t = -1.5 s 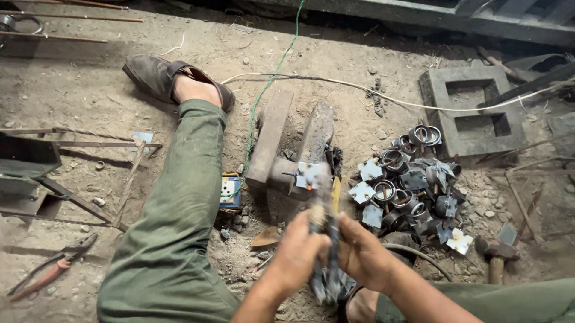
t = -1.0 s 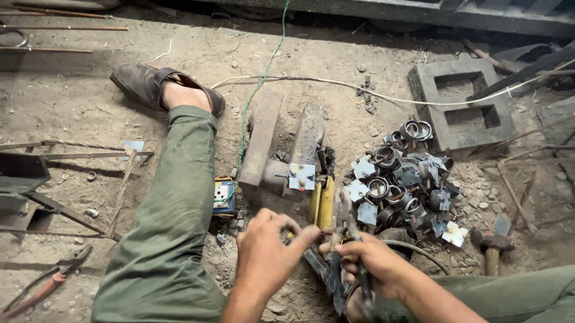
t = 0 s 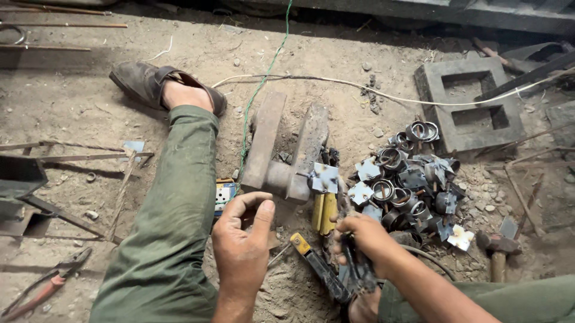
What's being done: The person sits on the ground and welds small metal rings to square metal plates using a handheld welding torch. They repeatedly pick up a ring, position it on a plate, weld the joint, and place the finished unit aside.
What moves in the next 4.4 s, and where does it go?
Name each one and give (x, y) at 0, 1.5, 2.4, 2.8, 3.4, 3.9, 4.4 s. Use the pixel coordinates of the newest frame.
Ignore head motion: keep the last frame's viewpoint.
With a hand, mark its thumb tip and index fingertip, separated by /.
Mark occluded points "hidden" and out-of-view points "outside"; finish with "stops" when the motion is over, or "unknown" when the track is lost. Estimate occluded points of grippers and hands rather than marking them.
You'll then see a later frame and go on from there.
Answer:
welded ring-and-plate unit: (324, 178) (379, 157) (372, 153) (372, 179) (372, 171) (366, 161) (472, 181)
black-handled pliers: (350, 240) (404, 227) (399, 207) (401, 213) (401, 210) (391, 222) (432, 223)
left hand: (269, 203)/(270, 199) (267, 201)/(266, 198) (266, 202)/(265, 198) (268, 203)/(268, 200) (269, 204)/(269, 200) (267, 203)/(267, 198) (259, 199)/(257, 195)
right hand: (341, 227)/(333, 221) (403, 235)/(373, 213) (389, 257)/(385, 204) (397, 235)/(380, 214) (389, 263)/(385, 211) (384, 238)/(377, 210) (435, 209)/(435, 212)

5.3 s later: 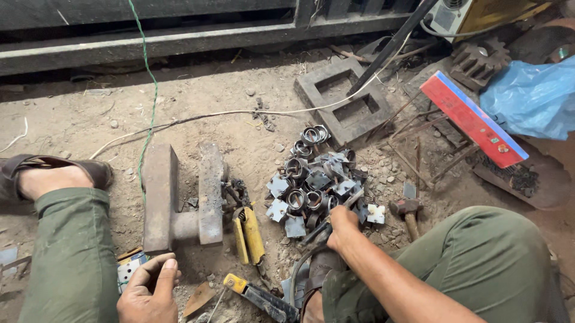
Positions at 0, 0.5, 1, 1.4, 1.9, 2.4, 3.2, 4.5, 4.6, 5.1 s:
black-handled pliers: (332, 220) (305, 228) (293, 240) (300, 255) (293, 248) (286, 267) (290, 278) stops
metal ring with cross pin: hidden hidden hidden outside outside outside (146, 315) (219, 239) (222, 240) (226, 244)
left hand: (171, 261)/(171, 257) (157, 266)/(154, 258) outside outside outside outside outside (192, 259)/(193, 256) (195, 262)/(194, 257) (194, 265)/(192, 259)
right hand: (333, 211)/(328, 209) (309, 235)/(310, 229) (298, 250)/(290, 233) (304, 246)/(291, 236) (290, 242)/(283, 224) (277, 268)/(268, 247) (241, 264)/(220, 239) (255, 218)/(247, 215) (258, 217)/(249, 218) (261, 219)/(254, 222)

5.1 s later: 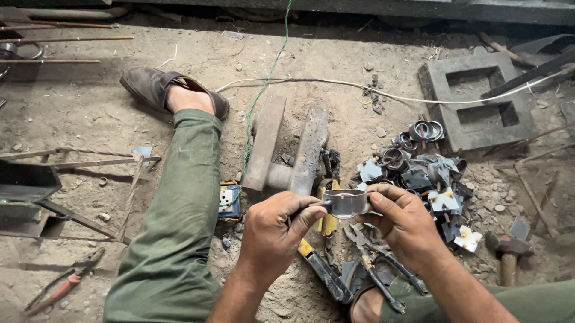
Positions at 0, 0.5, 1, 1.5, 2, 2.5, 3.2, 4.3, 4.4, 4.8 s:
metal ring with cross pin: (345, 203) (342, 202) (338, 199) (317, 192) (302, 181) (304, 182) (302, 181) (297, 184) stops
left hand: (321, 210)/(317, 203) (312, 204)/(314, 202) (311, 204)/(314, 199) (296, 193)/(293, 191) (284, 182)/(283, 178) (284, 183)/(280, 176) (283, 182)/(279, 171) (273, 168)/(267, 156) stops
right hand: (375, 194)/(364, 193) (383, 210)/(376, 199) (382, 217)/(378, 204) (349, 192)/(341, 191) (326, 183)/(321, 183) (326, 183)/(322, 185) (331, 184)/(324, 183) (344, 261)/(347, 263) stops

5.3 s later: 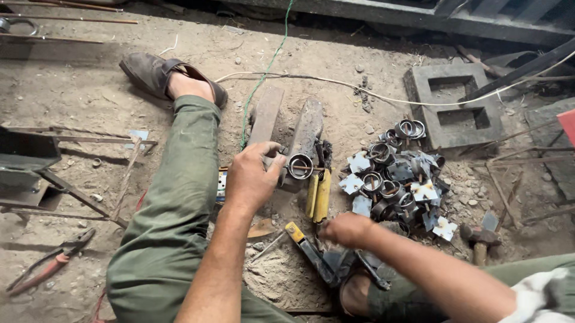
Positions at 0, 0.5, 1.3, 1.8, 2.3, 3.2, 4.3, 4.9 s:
plain square metal plate: (323, 230) (310, 188) (305, 168) (304, 167) (305, 167) (306, 167) (303, 175) (307, 167)
left hand: (282, 158)/(277, 147) (302, 184)/(299, 180) (300, 184)/(291, 146) (298, 185)/(295, 152) (299, 185)/(295, 151) (297, 185)/(293, 151) (295, 161)/(295, 158) (298, 184)/(297, 151)
right hand: (328, 238)/(325, 241) (323, 181)/(326, 186) (313, 184)/(313, 158) (313, 184)/(313, 156) (313, 183)/(314, 155) (312, 185)/(316, 152) (312, 191)/(313, 159) (313, 184)/(318, 154)

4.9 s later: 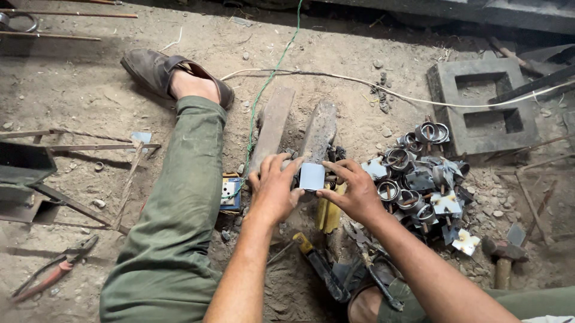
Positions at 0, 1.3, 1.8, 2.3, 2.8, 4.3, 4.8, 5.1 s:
left hand: (301, 195)/(302, 158) (299, 194)/(300, 159) (299, 194)/(299, 160) (298, 194)/(299, 160) (299, 195)/(299, 160) (298, 195)/(295, 159) (285, 191)/(286, 154) (273, 173)/(272, 139)
right hand: (318, 195)/(324, 163) (319, 196)/(324, 163) (319, 196)/(323, 164) (319, 195)/(323, 163) (319, 196)/(323, 163) (319, 197)/(323, 164) (319, 199)/(328, 156) (340, 191)/(348, 163)

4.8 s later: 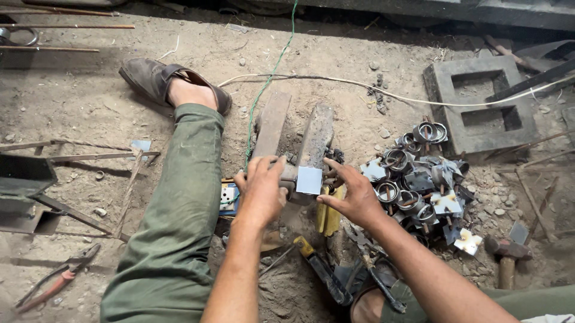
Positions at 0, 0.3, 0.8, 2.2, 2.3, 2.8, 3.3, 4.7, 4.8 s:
yellow and black welding electrode holder: (319, 266) (319, 266) (314, 270) (387, 192) (394, 190) (418, 205) (427, 212) (400, 206) (364, 213)
left hand: (284, 194)/(283, 158) (271, 177)/(269, 143) (276, 174)/(268, 144) (130, 312)/(108, 305) (109, 292)/(87, 289) (162, 145)/(150, 129) (194, 107)/(182, 97) outside/(120, 319) (143, 319)/(118, 307)
right hand: (318, 201)/(325, 158) (338, 193)/(346, 165) (324, 275)/(330, 268) (402, 179)/(389, 183) (408, 176)/(394, 179) (430, 172)/(415, 177) (440, 179)/(429, 187) (399, 165)/(387, 161) (371, 177)/(360, 173)

